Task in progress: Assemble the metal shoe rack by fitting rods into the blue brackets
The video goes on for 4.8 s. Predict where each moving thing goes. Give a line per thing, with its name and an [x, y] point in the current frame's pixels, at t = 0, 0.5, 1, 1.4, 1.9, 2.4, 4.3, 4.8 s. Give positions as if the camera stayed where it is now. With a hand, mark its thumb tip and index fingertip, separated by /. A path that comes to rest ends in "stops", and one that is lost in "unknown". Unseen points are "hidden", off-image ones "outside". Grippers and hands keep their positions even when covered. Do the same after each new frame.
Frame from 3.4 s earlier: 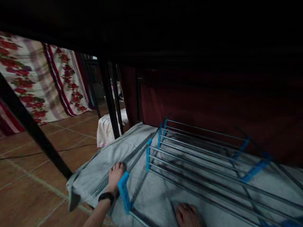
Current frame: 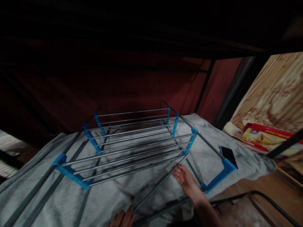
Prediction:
silver metal rod: [151, 194] [154, 189] [155, 192] [148, 209] [149, 216] [147, 216] [147, 207] [153, 195]
right hand: [178, 166]/[176, 166] [185, 163]/[184, 164] [173, 182]/[171, 186] [155, 211]/[150, 204] [160, 220]/[156, 218] [158, 220]/[154, 219] unknown

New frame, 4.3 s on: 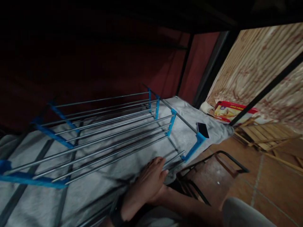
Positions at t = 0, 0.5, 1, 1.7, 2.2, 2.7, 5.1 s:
silver metal rod: [133, 186] [139, 174] [144, 173] [145, 176] [144, 178] [142, 181] [142, 185]
left hand: [163, 171]/[166, 161] [189, 160]/[187, 151] [190, 159]/[186, 154] [187, 156]/[185, 151] unknown

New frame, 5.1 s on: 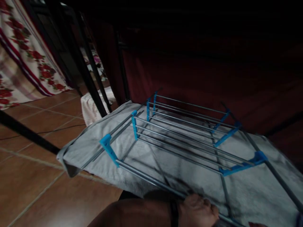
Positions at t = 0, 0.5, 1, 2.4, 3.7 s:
silver metal rod: [175, 192] [180, 192] [185, 192] stops

